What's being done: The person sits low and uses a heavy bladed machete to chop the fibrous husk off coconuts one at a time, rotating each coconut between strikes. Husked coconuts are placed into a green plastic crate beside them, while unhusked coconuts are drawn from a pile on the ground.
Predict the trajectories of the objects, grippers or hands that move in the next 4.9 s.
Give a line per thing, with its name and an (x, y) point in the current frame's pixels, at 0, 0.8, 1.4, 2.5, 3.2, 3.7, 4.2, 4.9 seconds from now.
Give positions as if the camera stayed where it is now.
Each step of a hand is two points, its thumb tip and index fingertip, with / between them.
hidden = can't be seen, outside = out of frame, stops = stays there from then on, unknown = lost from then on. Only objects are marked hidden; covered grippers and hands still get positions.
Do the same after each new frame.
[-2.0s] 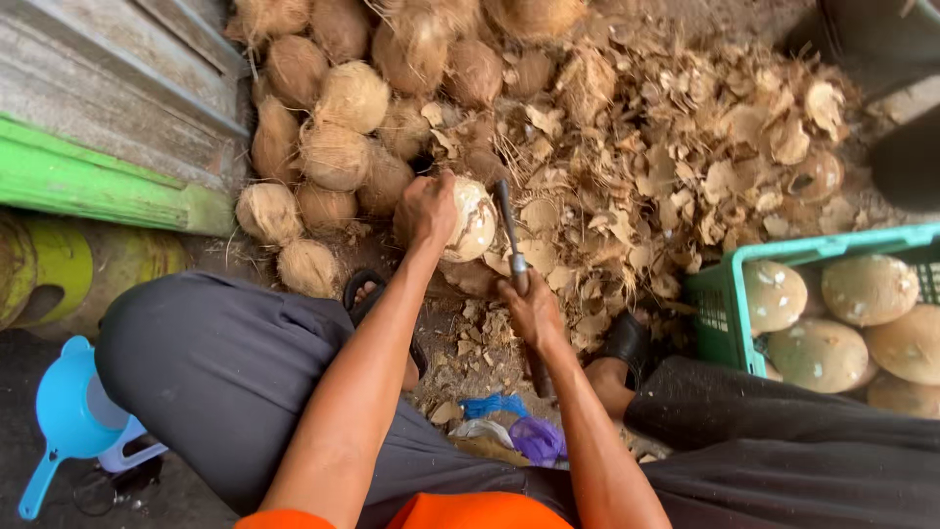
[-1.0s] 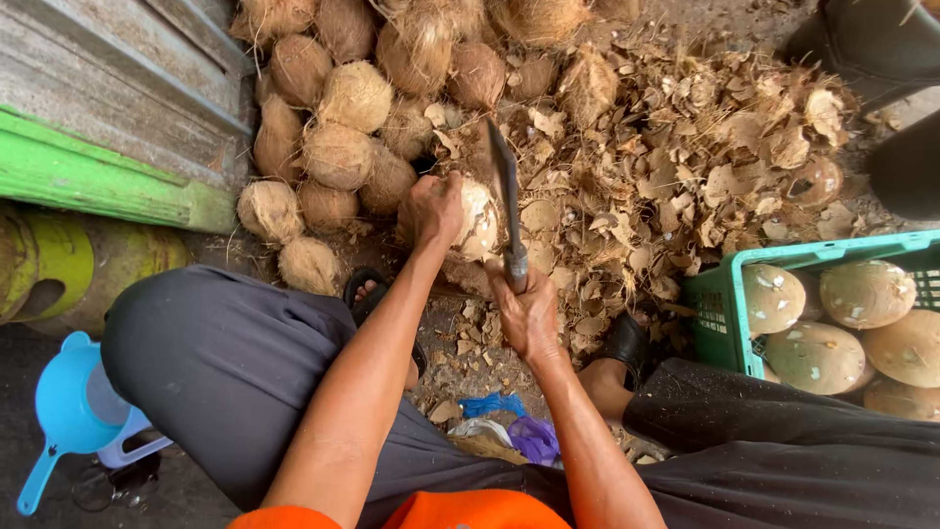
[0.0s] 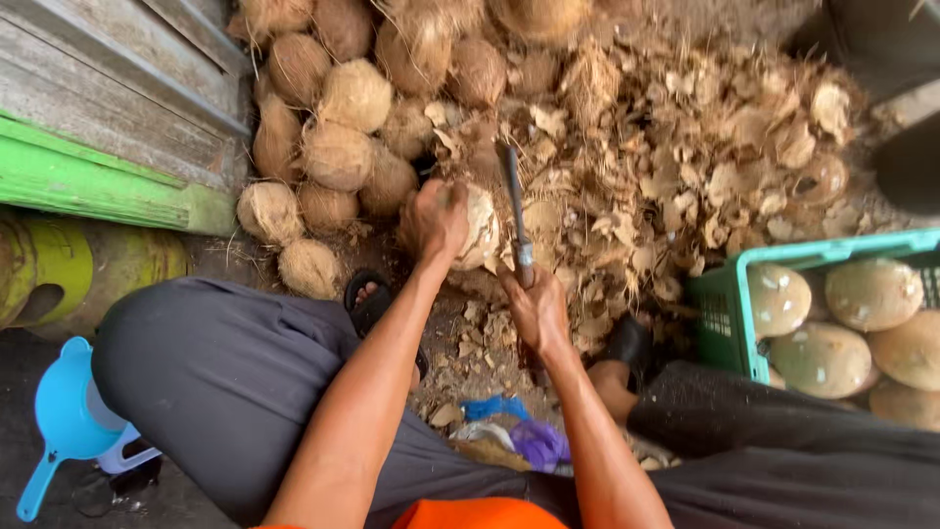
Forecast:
machete with wooden handle: (523, 247) (531, 264) (541, 234) (532, 258) (515, 267) (531, 267) (538, 263) (522, 269)
left hand: (462, 181)/(449, 187) (483, 207)/(457, 182) (473, 200)/(446, 179) (475, 209)/(453, 186) (481, 207)/(439, 196) (473, 209)/(408, 188) (476, 209)/(443, 193) (478, 216)/(449, 195)
right hand: (506, 274)/(520, 298) (510, 283)/(521, 305) (509, 266)/(523, 297) (500, 285)/(511, 304) (505, 292)/(506, 312) (513, 290)/(522, 298) (518, 285)/(525, 301) (505, 291)/(506, 309)

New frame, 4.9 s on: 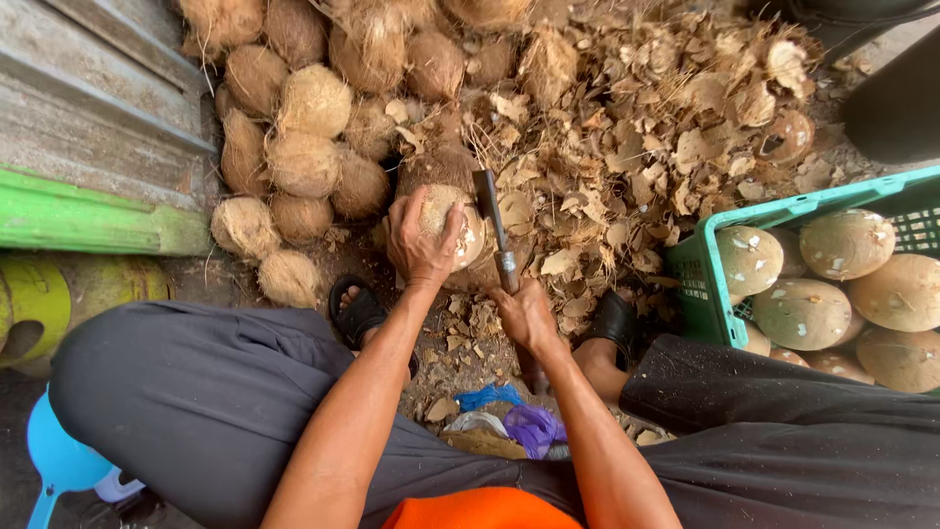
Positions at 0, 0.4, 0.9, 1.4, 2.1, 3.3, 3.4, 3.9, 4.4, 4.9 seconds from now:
machete with wooden handle: (504, 257) (544, 225) (543, 226) (533, 232) (519, 250) (524, 250) (550, 241) (516, 271) (549, 254) (518, 255)
pale partly shelled coconut: (442, 228) (442, 227) (442, 226) (438, 223) (445, 227) (419, 215) (421, 214) (419, 209) (414, 207) (422, 209)
left hand: (455, 209)/(425, 191) (460, 208)/(428, 189) (457, 209)/(426, 189) (457, 208)/(416, 188) (467, 213)/(416, 197) (407, 186)/(389, 203) (407, 182)/(389, 190) (413, 177)/(382, 187) (404, 177)/(378, 189) (420, 180)/(389, 180)
right hand: (490, 281)/(493, 298) (506, 267)/(514, 292) (502, 267)/(506, 288) (505, 261)/(521, 287) (496, 285)/(502, 301) (529, 267)/(534, 282) (532, 257)/(539, 278) (503, 300)/(522, 312) (544, 285)/(552, 296) (510, 285)/(514, 289)

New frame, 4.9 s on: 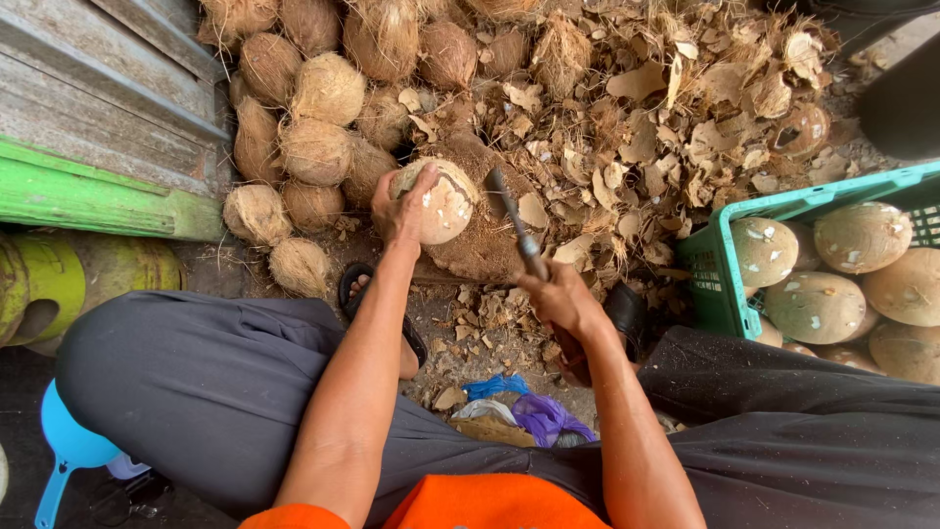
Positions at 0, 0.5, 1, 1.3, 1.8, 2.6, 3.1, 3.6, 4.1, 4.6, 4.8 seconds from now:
machete with wooden handle: (527, 245) (545, 228) (544, 210) (545, 211) (534, 217) (527, 233) (517, 232) (529, 216) (519, 220) (529, 235) (534, 226)
pale partly shelled coconut: (432, 200) (452, 203) (455, 200) (455, 202) (456, 203) (455, 205) (452, 203) (456, 203) (455, 208) (458, 212) (461, 212)
left hand: (430, 169)/(399, 170) (465, 174)/(437, 161) (446, 154)/(438, 166) (447, 154)/(440, 168) (445, 155)/(442, 175) (446, 158)/(446, 181) (448, 154)/(440, 166) (445, 158)/(444, 176) (448, 165)/(441, 180) (451, 170)/(440, 179) (454, 172)/(440, 184)
right hand: (519, 276)/(523, 280) (530, 260)/(537, 271) (518, 248)/(529, 270) (516, 248)/(530, 276) (507, 249)/(512, 268) (505, 256)/(524, 281) (501, 254)/(519, 279) (505, 247)/(519, 277) (498, 246)/(513, 275) (516, 263)/(525, 284) (512, 260)/(521, 283)

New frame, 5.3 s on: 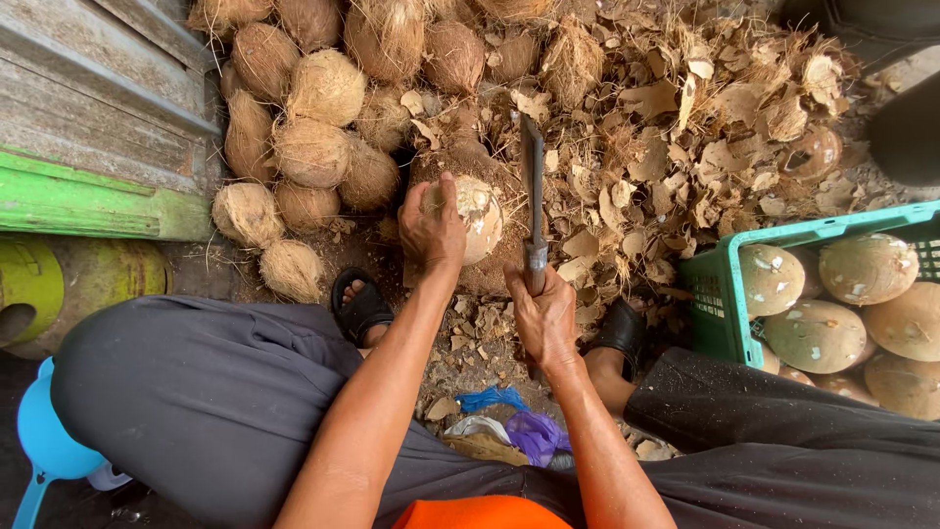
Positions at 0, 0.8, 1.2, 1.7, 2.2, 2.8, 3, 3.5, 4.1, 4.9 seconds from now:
machete with wooden handle: (536, 238) (550, 231) (547, 225) (506, 255) (514, 267) (541, 235) (512, 269) (511, 259) (504, 258) (513, 260)
left hand: (447, 179)/(435, 191) (452, 175)/(442, 174) (452, 173)/(442, 175) (446, 181)/(434, 177) (449, 194)/(435, 184) (449, 194)/(433, 183) (449, 193)/(432, 182) (441, 187)/(428, 178) (433, 189)/(423, 178) (482, 220)/(430, 166)
right hand: (511, 275)/(526, 303) (506, 262)/(514, 286) (502, 260)/(509, 285) (491, 285)/(494, 295) (494, 285)/(506, 306) (504, 277)/(518, 306) (495, 293)/(506, 314) (488, 288)/(500, 302) (481, 287)/(491, 303) (494, 286)/(503, 295)

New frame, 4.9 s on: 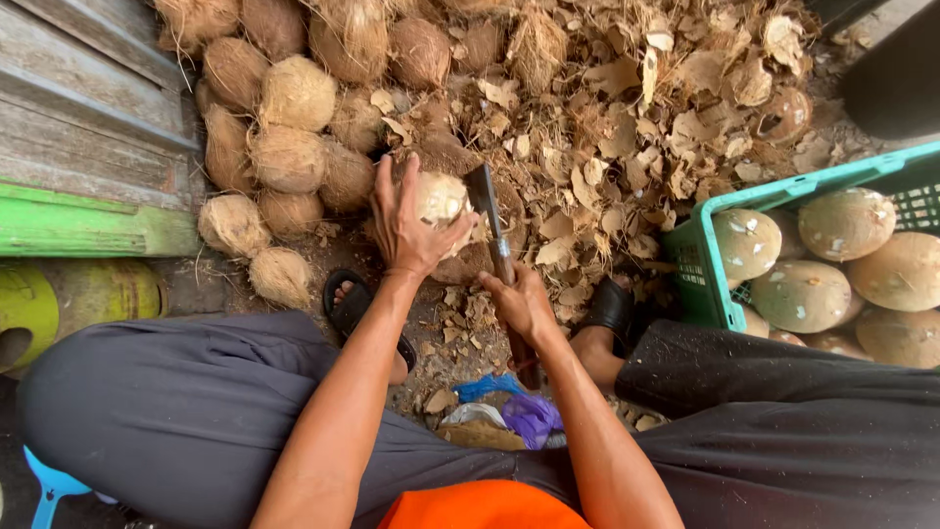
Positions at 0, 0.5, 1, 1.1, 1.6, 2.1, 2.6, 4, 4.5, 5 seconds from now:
machete with wooden handle: (499, 247) (507, 246) (495, 260) (499, 261) (510, 240) (503, 249) (504, 248) (623, 205) (543, 226) (518, 238)
left hand: (464, 210)/(408, 161) (443, 190)/(415, 178) (430, 199)/(415, 183) (429, 199)/(407, 180) (431, 191)/(397, 188) (425, 203)/(403, 191) (430, 201)/(407, 186) (412, 183)/(391, 173) (454, 216)/(402, 169) (441, 168)/(431, 168)
right hand: (482, 274)/(493, 283) (488, 267)/(501, 282) (480, 283)/(493, 302) (480, 282)/(497, 305) (487, 261)/(500, 288) (487, 285)/(496, 296) (487, 274)/(501, 295) (585, 222)/(586, 239) (526, 257)/(534, 260) (501, 264)/(513, 275)

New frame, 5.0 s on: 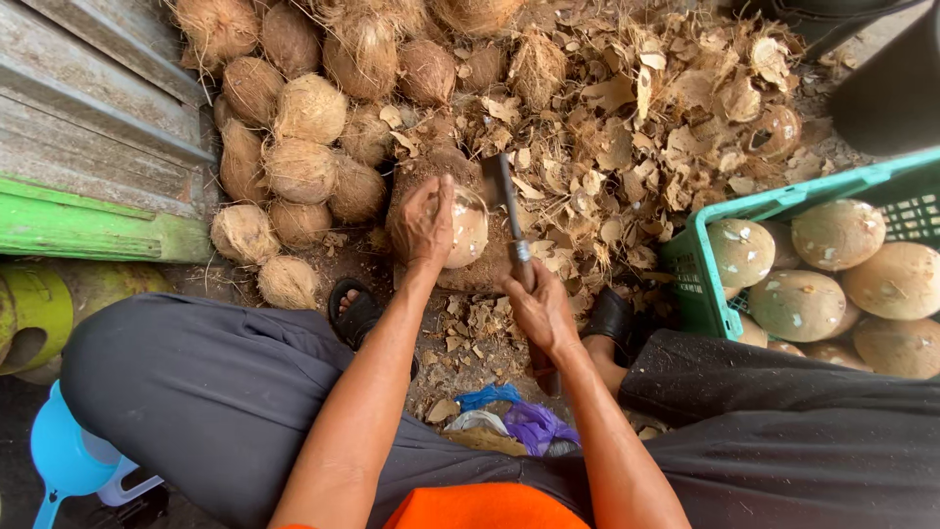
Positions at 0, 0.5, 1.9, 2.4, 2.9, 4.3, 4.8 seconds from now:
machete with wooden handle: (520, 248) (548, 228) (512, 252) (531, 253) (539, 241) (537, 232) (529, 245)

